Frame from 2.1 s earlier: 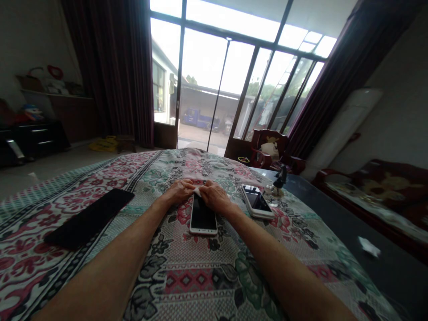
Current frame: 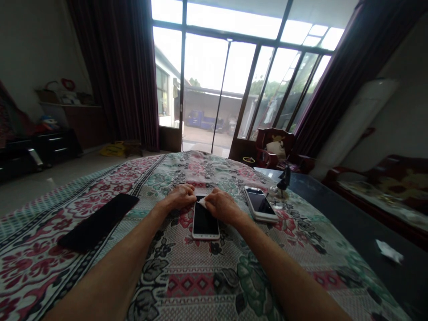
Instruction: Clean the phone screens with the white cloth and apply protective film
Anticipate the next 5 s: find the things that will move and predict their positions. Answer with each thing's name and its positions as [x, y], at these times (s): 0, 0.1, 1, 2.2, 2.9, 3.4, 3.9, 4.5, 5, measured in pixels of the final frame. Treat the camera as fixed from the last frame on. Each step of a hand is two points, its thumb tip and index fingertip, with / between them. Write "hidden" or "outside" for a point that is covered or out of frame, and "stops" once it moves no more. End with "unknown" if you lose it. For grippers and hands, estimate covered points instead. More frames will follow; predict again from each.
white smartphone: hidden [206, 218] [206, 217] [205, 208] [205, 208] [206, 216] stops
small white cloth: [203, 202] [203, 202] [203, 203] [194, 230] [197, 230] [207, 212] [207, 223] [214, 222] [207, 202]
right hand: [208, 202]/[207, 208] [208, 203]/[207, 208] [207, 206]/[204, 210] [202, 233]/[198, 240] [207, 228]/[202, 233] [213, 214]/[208, 217] [216, 224]/[208, 226] [220, 223]/[214, 225] [213, 204]/[212, 209]

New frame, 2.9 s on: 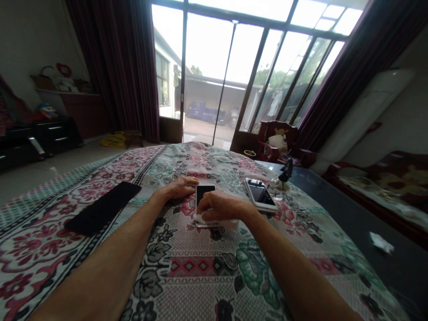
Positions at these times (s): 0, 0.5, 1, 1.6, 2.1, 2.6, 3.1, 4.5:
white smartphone: [206, 198] [207, 205] [206, 205] [207, 205] [208, 206] [208, 206] [208, 209] [210, 205]
small white cloth: [199, 218] [208, 202] [208, 212] [215, 210] [209, 192] [206, 195] [200, 203] [209, 187]
right hand: [208, 216]/[203, 220] [214, 203]/[209, 206] [217, 213]/[209, 215] [220, 212]/[215, 213] [214, 194]/[213, 199] [213, 197]/[210, 200] [206, 205]/[202, 208] [213, 188]/[213, 195]

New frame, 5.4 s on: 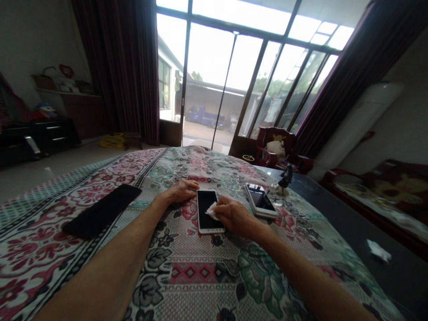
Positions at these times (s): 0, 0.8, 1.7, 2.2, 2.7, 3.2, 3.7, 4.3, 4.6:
white smartphone: [209, 210] [209, 211] [204, 206] [205, 205] [205, 201] [205, 202] [202, 202] stops
small white cloth: [212, 210] [215, 208] [205, 212] [207, 212] [204, 208] [215, 201] [210, 195] [219, 190] [212, 189]
left hand: [195, 195]/[201, 192] [196, 195]/[202, 192] [199, 193]/[200, 196] [199, 196]/[204, 200] [196, 194]/[199, 201] [203, 223]/[199, 206] [197, 219]/[194, 194] [196, 217]/[193, 196] [194, 213]/[189, 194]
right hand: [218, 214]/[217, 222] [220, 211]/[214, 216] [211, 215]/[208, 223] [212, 216]/[209, 222] [207, 210]/[205, 216] [219, 203]/[215, 208] [212, 196]/[209, 197] [219, 191]/[218, 197] [216, 197]/[210, 192]

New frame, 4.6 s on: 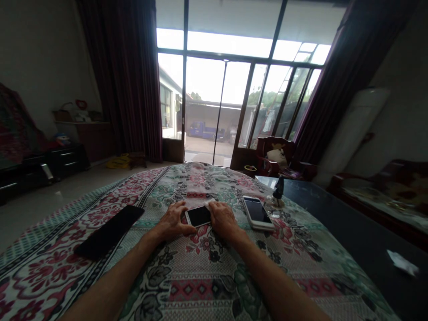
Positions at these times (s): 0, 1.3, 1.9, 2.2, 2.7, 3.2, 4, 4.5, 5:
white smartphone: [201, 215] [208, 210] stops
small white cloth: [209, 204] [192, 209] [196, 220] [196, 218] [192, 210] [205, 215] [199, 218] [221, 211] [201, 211]
right hand: [213, 212]/[208, 208] [197, 220]/[191, 212] [201, 231]/[194, 228] [201, 229]/[194, 225] [195, 223]/[191, 215] [209, 227]/[202, 219] [201, 229]/[197, 225] [226, 219]/[219, 212] [201, 223]/[196, 217]

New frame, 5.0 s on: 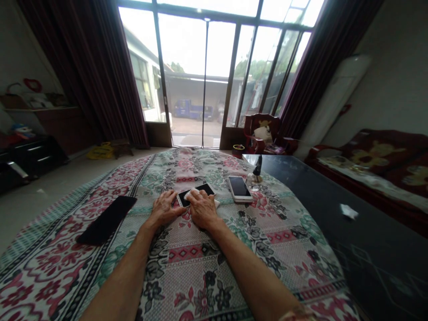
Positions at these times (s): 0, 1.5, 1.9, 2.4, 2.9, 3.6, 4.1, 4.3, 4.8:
white smartphone: [197, 193] [192, 195] [192, 196] [195, 192] [188, 197] [196, 193] [191, 197] stops
small white cloth: [190, 193] [203, 186] [203, 187] [191, 198] [193, 188] [191, 196] [196, 188] [204, 186] [228, 201]
left hand: [183, 207]/[180, 193] [184, 208]/[180, 194] [184, 207]/[179, 195] [183, 207]/[179, 193] [183, 207]/[179, 193] [184, 208]/[179, 193] [183, 208]/[179, 193] [183, 208]/[179, 193] [176, 199]/[175, 196]
right hand: [191, 203]/[186, 199] [206, 190]/[203, 189] [205, 192]/[202, 191] [193, 207]/[188, 205] [195, 192]/[190, 194] [193, 206]/[187, 203] [200, 194]/[193, 192] [209, 190]/[202, 188] [208, 196]/[204, 198]

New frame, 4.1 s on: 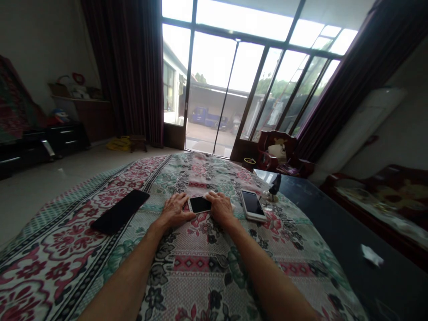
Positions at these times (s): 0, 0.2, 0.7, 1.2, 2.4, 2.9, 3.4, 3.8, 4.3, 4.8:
white smartphone: [201, 204] [203, 204] [201, 204] [192, 210] stops
small white cloth: [207, 195] [215, 195] [240, 216] [200, 218] [200, 195] [200, 214] [198, 224] [187, 219] [191, 220] [197, 217]
left hand: [192, 214]/[190, 198] [192, 214]/[190, 198] [186, 203]/[185, 200] [185, 199]/[188, 197] [182, 206]/[185, 197] stops
right hand: [211, 203]/[204, 199] [220, 200]/[213, 197] [220, 206]/[214, 207] [206, 225]/[201, 226] [202, 199]/[200, 201] [201, 221]/[196, 220] [196, 235]/[193, 231] [184, 233]/[183, 234] [186, 235]/[186, 236] [201, 224]/[195, 225]

